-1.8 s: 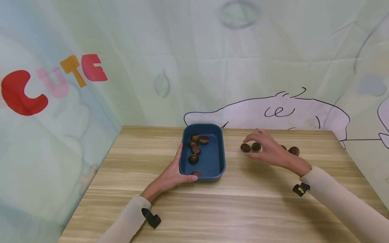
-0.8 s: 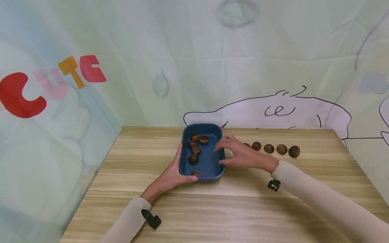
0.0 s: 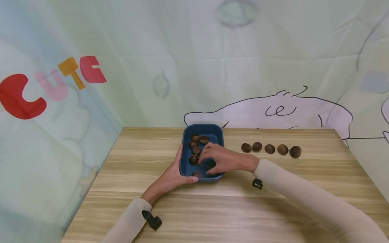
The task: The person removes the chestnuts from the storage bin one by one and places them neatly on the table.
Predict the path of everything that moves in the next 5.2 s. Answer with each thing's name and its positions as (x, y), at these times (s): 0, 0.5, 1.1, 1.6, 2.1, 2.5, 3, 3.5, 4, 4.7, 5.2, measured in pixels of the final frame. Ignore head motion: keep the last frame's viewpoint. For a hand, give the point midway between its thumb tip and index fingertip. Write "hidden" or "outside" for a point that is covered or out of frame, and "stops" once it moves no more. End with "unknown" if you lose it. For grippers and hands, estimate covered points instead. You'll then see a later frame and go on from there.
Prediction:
brown chestnut: (197, 175) (198, 174) (200, 172) (214, 159) (243, 150) (272, 147) (279, 157) (264, 158) (255, 158) (248, 160) (248, 161)
right hand: (195, 168) (192, 175) (192, 171) (205, 160) (234, 150) (262, 147) (267, 158) (253, 159) (244, 159) (238, 161) (238, 153)

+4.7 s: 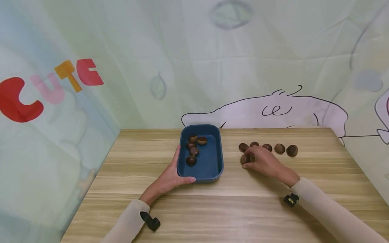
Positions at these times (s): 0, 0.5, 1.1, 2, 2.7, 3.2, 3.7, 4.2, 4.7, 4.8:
brown chestnut: (191, 161) (191, 161) (191, 161) (191, 161) (191, 160) (193, 163) (206, 155) (220, 154) (237, 153) (241, 153)
right hand: (235, 161) (235, 153) (220, 150) (190, 159) (184, 161) (184, 163) (198, 155) (212, 154) (229, 154) (233, 153)

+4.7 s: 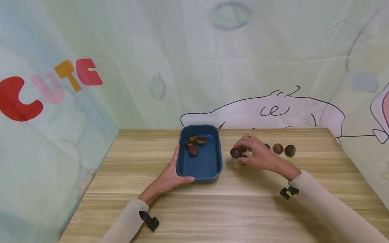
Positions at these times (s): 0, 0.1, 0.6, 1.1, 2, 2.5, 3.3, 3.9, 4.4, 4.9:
brown chestnut: (235, 153) (239, 153) (253, 156) (257, 159) stops
right hand: (228, 153) (232, 153) (245, 156) (249, 159) (247, 159) (246, 156) (223, 149) (208, 147) (197, 150) (188, 152)

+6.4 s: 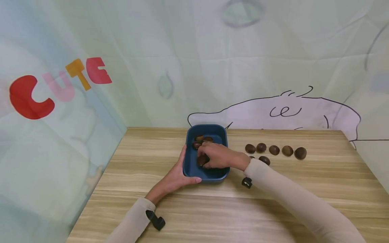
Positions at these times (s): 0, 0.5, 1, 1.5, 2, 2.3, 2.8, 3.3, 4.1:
brown chestnut: (202, 160) (212, 155) (231, 150) (255, 149) (271, 152) (277, 156) (284, 160) (284, 160) (280, 162)
right hand: (193, 161) (203, 156) (220, 152) (243, 150) (258, 153) (265, 156) (270, 160) stops

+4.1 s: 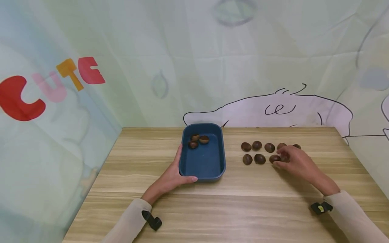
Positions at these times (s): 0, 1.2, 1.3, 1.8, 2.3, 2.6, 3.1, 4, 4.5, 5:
brown chestnut: (204, 140) (204, 140) (204, 140) (204, 140) (204, 140) (204, 140) (204, 140) (202, 147) (204, 149) (218, 146)
right hand: (266, 158) (244, 143) (241, 142) (226, 138) (210, 140) (202, 141) (195, 142) (194, 148) (195, 149) (210, 146)

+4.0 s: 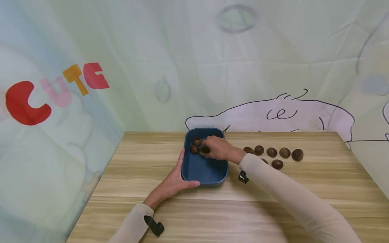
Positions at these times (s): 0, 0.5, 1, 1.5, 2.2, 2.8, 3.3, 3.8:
brown chestnut: (204, 151) (206, 153) (220, 149) (239, 149) (266, 146) (281, 147) (290, 152) (295, 159)
right hand: (196, 152) (197, 153) (212, 150) (232, 149) (256, 146) (272, 148) (279, 150) (284, 158)

